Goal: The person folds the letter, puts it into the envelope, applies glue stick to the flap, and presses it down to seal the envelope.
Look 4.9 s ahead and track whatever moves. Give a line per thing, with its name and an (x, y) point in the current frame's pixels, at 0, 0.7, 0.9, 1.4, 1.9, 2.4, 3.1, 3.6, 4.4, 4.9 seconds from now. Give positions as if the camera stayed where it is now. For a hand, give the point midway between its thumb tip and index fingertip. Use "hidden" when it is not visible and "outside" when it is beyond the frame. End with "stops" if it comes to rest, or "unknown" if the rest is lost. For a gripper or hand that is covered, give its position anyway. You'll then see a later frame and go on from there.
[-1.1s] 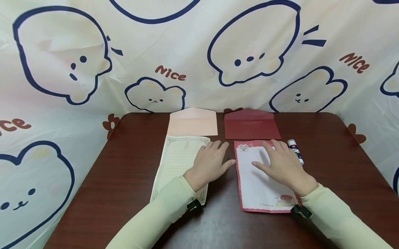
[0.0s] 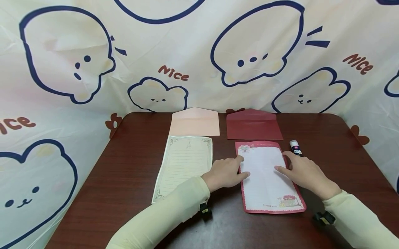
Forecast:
white letter paper with red border: (267, 175) (267, 175) (268, 176) (261, 167) (261, 163) (262, 158) (262, 164) (263, 182) (255, 200) (251, 178)
left hand: (242, 167) (241, 165) (238, 159) (237, 159) (233, 154) (231, 152) (226, 157) (227, 166) (238, 179) (232, 167)
right hand: (276, 163) (281, 158) (281, 157) (277, 158) (272, 159) (275, 155) (275, 156) (274, 156) (256, 171) (261, 151)

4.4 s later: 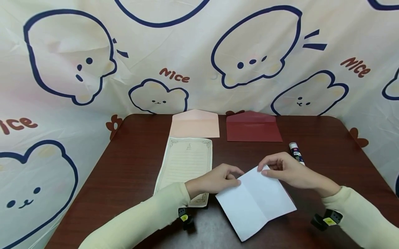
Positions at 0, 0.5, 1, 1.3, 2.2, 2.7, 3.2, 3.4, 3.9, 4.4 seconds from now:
white letter paper with red border: (256, 200) (251, 178) (244, 162) (248, 164) (252, 182) (255, 187) (250, 171) (251, 170) (257, 161) (260, 160)
left hand: (238, 180) (232, 168) (225, 158) (228, 160) (233, 172) (238, 183) (234, 174) (235, 172) (229, 151) (228, 139)
right hand: (256, 172) (261, 152) (256, 166) (258, 161) (256, 164) (254, 159) (256, 166) (251, 170) (258, 162) (260, 160)

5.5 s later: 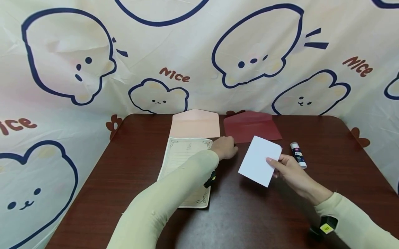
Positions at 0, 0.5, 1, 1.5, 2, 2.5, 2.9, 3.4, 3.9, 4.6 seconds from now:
white letter paper with red border: (261, 161) (260, 161) (260, 161) (261, 161) (261, 160) (261, 160) (264, 158) (268, 154) (270, 154) (271, 152)
dark red envelope: (252, 128) (251, 130) (254, 135) (254, 135) (254, 135) (254, 133) (253, 133) (247, 155) (248, 154) (248, 162)
left hand: (231, 149) (230, 150) (227, 144) (225, 143) (226, 148) (227, 140) (228, 136) (227, 136) (226, 138) (224, 139)
right hand: (261, 160) (261, 160) (261, 159) (261, 159) (261, 159) (262, 159) (265, 158) (269, 155) (272, 150) (270, 145)

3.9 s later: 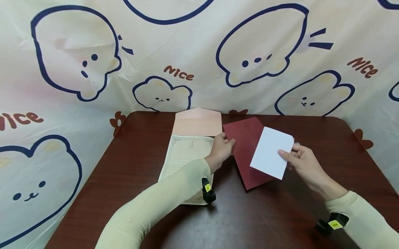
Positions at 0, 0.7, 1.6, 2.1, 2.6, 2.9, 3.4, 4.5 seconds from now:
white letter paper with red border: (272, 153) (273, 151) (272, 157) (269, 157) (268, 159) (267, 159) (264, 153) (263, 152)
dark red envelope: (250, 153) (250, 161) (246, 160) (248, 162) (250, 163) (250, 163) (248, 160) (253, 161)
right hand: (274, 150) (273, 144) (271, 150) (268, 150) (264, 152) (263, 152) (266, 150) (261, 150)

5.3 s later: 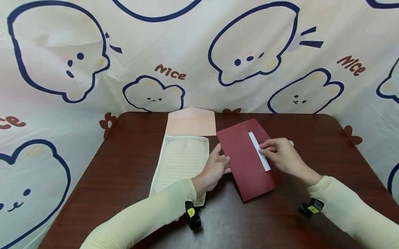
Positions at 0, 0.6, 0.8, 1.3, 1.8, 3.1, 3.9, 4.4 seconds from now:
dark red envelope: (250, 160) (251, 159) (251, 158) (248, 154) (243, 150) (234, 139) (243, 140) (249, 146)
left hand: (227, 149) (229, 148) (229, 148) (228, 147) (224, 146) (219, 140) (208, 137) (211, 152)
right hand: (255, 150) (256, 148) (255, 148) (253, 148) (252, 150) (261, 158) (270, 149) (276, 150)

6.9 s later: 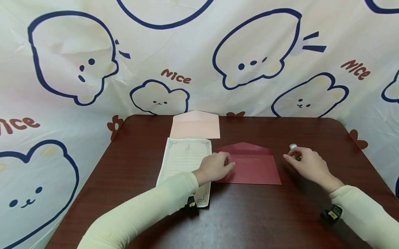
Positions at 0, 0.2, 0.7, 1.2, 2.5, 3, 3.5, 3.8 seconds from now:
glue stick: (294, 148) (294, 148) (297, 157) (295, 154) (260, 158) (246, 170) (244, 174) (243, 178)
left hand: (228, 165) (232, 168) (235, 176) (239, 179) (236, 154) (238, 165) (237, 172) (237, 177)
right hand: (282, 156) (285, 153) (294, 157) (294, 160) (258, 164) (245, 175) (236, 179) (234, 182)

